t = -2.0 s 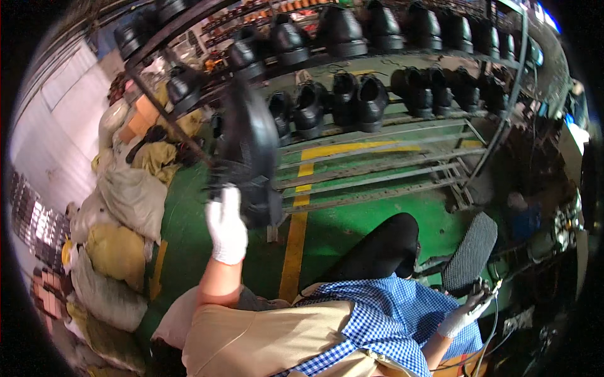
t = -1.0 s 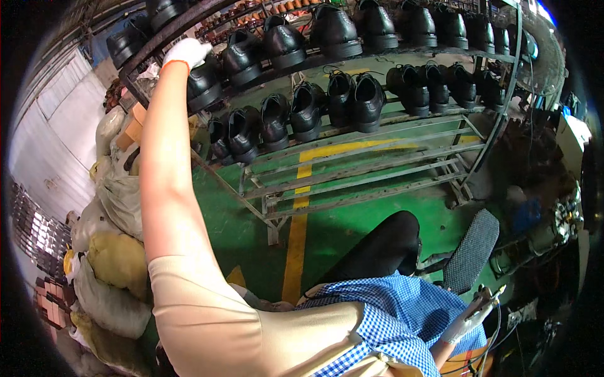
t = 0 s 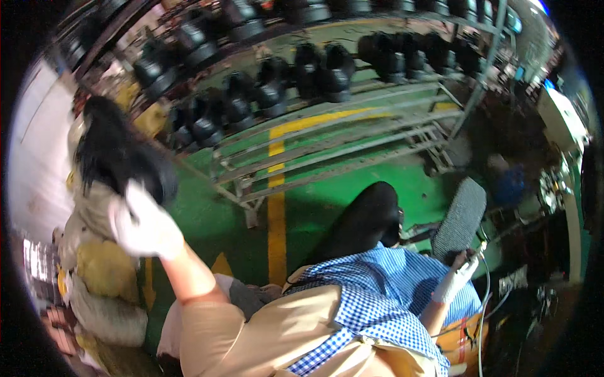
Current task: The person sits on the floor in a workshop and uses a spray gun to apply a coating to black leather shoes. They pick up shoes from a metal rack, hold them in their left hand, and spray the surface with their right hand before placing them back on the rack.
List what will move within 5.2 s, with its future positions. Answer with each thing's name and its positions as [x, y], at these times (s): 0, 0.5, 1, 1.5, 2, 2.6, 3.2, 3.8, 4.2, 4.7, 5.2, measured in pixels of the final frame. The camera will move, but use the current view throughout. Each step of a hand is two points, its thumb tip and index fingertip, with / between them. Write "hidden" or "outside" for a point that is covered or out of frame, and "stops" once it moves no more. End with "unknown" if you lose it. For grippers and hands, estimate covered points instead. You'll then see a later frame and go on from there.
black leather shoe: [121, 156] [443, 184] [466, 218] [455, 212] [448, 205] [449, 211] [466, 234] [483, 253] [476, 229] [474, 218] [453, 208]
metal spray gun with hose: [471, 257] [462, 259] [444, 251] [446, 282] [449, 268] [444, 281] [439, 310] [476, 289] [487, 264] [466, 263] [447, 280]
textured swivel shoe stand: [460, 220] [460, 220] [460, 220] [460, 220] [458, 219] [463, 223] [478, 234] [478, 239] [478, 241] [488, 235] [478, 220]
left hand: [133, 176]/[134, 193] [409, 214]/[402, 216] [430, 260]/[434, 246] [405, 245]/[418, 244] [397, 237]/[410, 234] [402, 239]/[423, 245] [443, 264]/[462, 267] [499, 248]/[502, 241] [510, 222]/[508, 206] [478, 186]/[481, 174] [407, 230]/[422, 223]
right hand: [466, 254]/[472, 250] [448, 253]/[457, 250] [438, 254]/[445, 253] [440, 276]/[442, 272] [444, 264]/[444, 261] [438, 277]/[438, 278] [434, 305]/[433, 304] [473, 281]/[475, 280] [483, 257]/[484, 256] [463, 257]/[465, 255] [444, 274]/[442, 273]

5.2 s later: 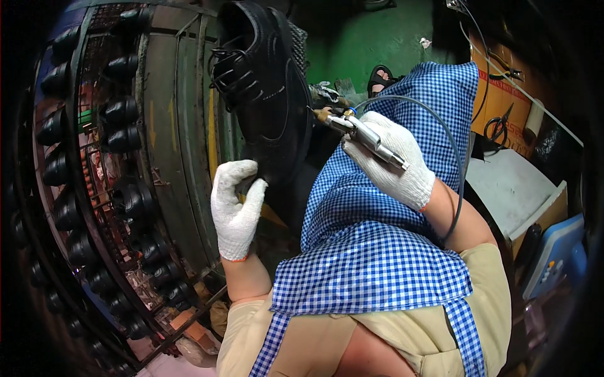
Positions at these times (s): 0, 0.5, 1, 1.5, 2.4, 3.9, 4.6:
black leather shoe: [264, 94] [270, 93] [248, 84] [291, 75] [251, 102] [263, 102] [264, 104]
metal spray gun with hose: [363, 137] [395, 170] [401, 125] [363, 83] [337, 148] [354, 40] [364, 99]
textured swivel shoe stand: [297, 49] [264, 46] [295, 59] [318, 71] [292, 85] [297, 111] [280, 95]
left hand: [261, 184]/[253, 168] [300, 163]/[313, 140] [337, 99]/[322, 69] [309, 29]/[279, 20] [247, 26]/[220, 27] [246, 201]/[237, 187] [257, 206]/[250, 190]
right hand: [346, 146]/[349, 140] [378, 180]/[385, 171] [383, 133]/[391, 126] [345, 91]/[348, 83] [325, 150]/[327, 136] [334, 44]/[328, 54] [348, 109]/[347, 98]

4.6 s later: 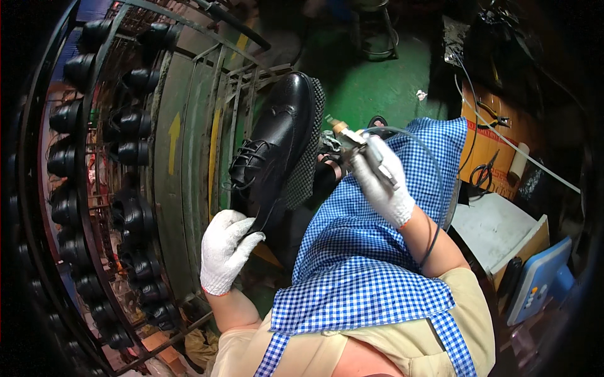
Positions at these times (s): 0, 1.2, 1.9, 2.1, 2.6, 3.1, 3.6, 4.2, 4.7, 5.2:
black leather shoe: [274, 146] [182, 372] [126, 337] [125, 337] [127, 342] [127, 342] hidden hidden hidden hidden
black leather shoe: [160, 314] [160, 314] [160, 314] [160, 314] [156, 316] [154, 307] [185, 311] [226, 194] [263, 140] [267, 138]
metal spray gun with hose: [362, 151] [355, 97] [362, 97] [357, 97] [360, 99] [359, 100] [358, 101] [352, 126] [350, 144] [336, 154]
left hand: [259, 238]/[254, 223] outside [129, 345]/[122, 340] [124, 345]/[120, 341] [160, 311]/[156, 315] [155, 301]/[159, 303] [233, 320]/[234, 330] [270, 233]/[252, 238] [294, 209]/[278, 202] [278, 216]/[268, 206]
right hand: [347, 159]/[347, 148] [338, 104]/[346, 82] [347, 105]/[354, 86] [345, 108]/[352, 87] [350, 106]/[355, 83] [346, 108]/[349, 82] [347, 104]/[344, 80] [339, 137]/[339, 123] [339, 159]/[342, 149] [333, 165]/[338, 159]

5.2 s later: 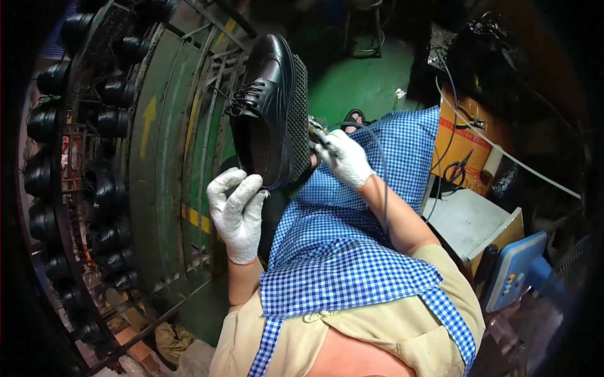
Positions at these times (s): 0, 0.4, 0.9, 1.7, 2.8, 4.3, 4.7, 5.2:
black leather shoe: [264, 111] [262, 109] [264, 110] [285, 112] [309, 103] [310, 114] [320, 95] [307, 97]
metal spray gun with hose: [322, 139] [341, 156] [326, 150] [352, 186] [365, 106] [371, 193] [393, 172] [361, 106]
textured swivel shoe stand: [299, 115] [299, 115] [299, 115] [297, 111] hidden [282, 70] [299, 84] [317, 99]
left hand: [266, 192]/[259, 179] [245, 197]/[241, 186] [245, 198]/[237, 188] [266, 197]/[279, 180] [321, 47]/[296, 41] [293, 188]/[313, 168] [335, 145]/[349, 120] [327, 60]/[305, 44]
right hand: [318, 149]/[324, 143] [330, 165]/[325, 157] [310, 161]/[313, 154] [336, 197]/[343, 194] [348, 109]/[351, 101] [357, 203]/[362, 196] [376, 178]/[380, 173] [348, 112]/[351, 108]

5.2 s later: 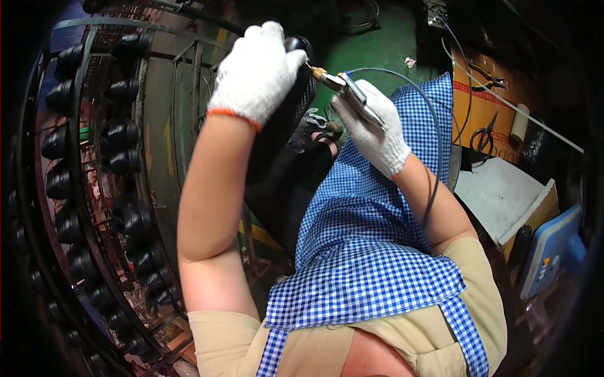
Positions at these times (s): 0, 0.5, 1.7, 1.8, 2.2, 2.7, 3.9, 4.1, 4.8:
black leather shoe: [283, 102] [245, 127] [234, 149] [217, 193] [190, 332] [173, 319] [178, 318] stops
black leather shoe: [161, 295] [161, 295] [161, 295] [161, 295] [161, 295] [161, 295] [238, 134] [245, 129] [249, 130]
metal spray gun with hose: [348, 94] [312, 127] [328, 109] [334, 103] [332, 83] [332, 76] [333, 120] [337, 127] [336, 146]
textured swivel shoe stand: [307, 94] [280, 88] [285, 108] stops
left hand: [299, 53]/[272, 43] [252, 50]/[225, 55] [278, 208]/[257, 204] [256, 241]/[236, 238] [230, 339]/[225, 351] [186, 319]/[180, 321] [280, 194]/[260, 197] [288, 198]/[273, 195] [265, 212]/[258, 207]
right hand: [335, 105]/[339, 99] [298, 137]/[298, 127] [318, 116]/[312, 94] [321, 113]/[315, 89] [322, 90]/[316, 66] [323, 85]/[318, 62] [321, 137]/[327, 124] [334, 142]/[332, 126] [323, 159]/[326, 153]

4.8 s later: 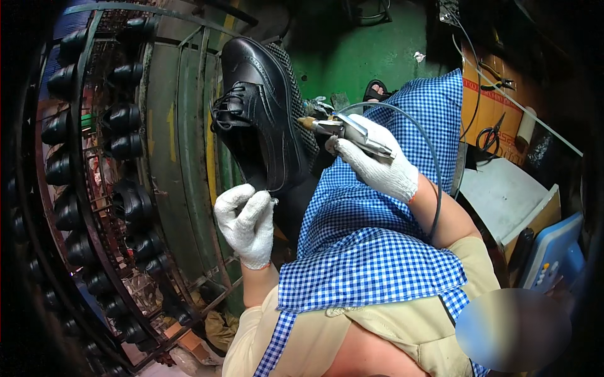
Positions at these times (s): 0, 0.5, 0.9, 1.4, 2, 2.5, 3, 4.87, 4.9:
black leather shoe: [259, 113] [258, 115] [278, 116] [351, 88] [280, 95] [263, 109] [278, 111] [243, 116] [233, 122]
metal spray gun with hose: [347, 134] [348, 149] [376, 177] [399, 137] [350, 79] [338, 141] [382, 181] [361, 110] [356, 107]
textured swivel shoe stand: [295, 99] [292, 94] [303, 100] [304, 96] [305, 92] [303, 80] [287, 77] [286, 102] [286, 102]
left hand: [271, 199]/[265, 193] [267, 203]/[268, 195] [282, 192]/[296, 175] [329, 100]/[325, 71] [283, 22]/[249, 17] [240, 178]/[230, 161] [290, 188]/[305, 166] [238, 143]/[227, 127] [257, 166]/[244, 148]
right hand: [334, 147]/[337, 141] [329, 161]/[335, 155] [359, 190]/[367, 184] [379, 143]/[383, 137] [328, 88]/[332, 87] [322, 152]/[323, 140] [366, 193]/[372, 184] [353, 118]/[348, 101] [347, 117]/[341, 99]

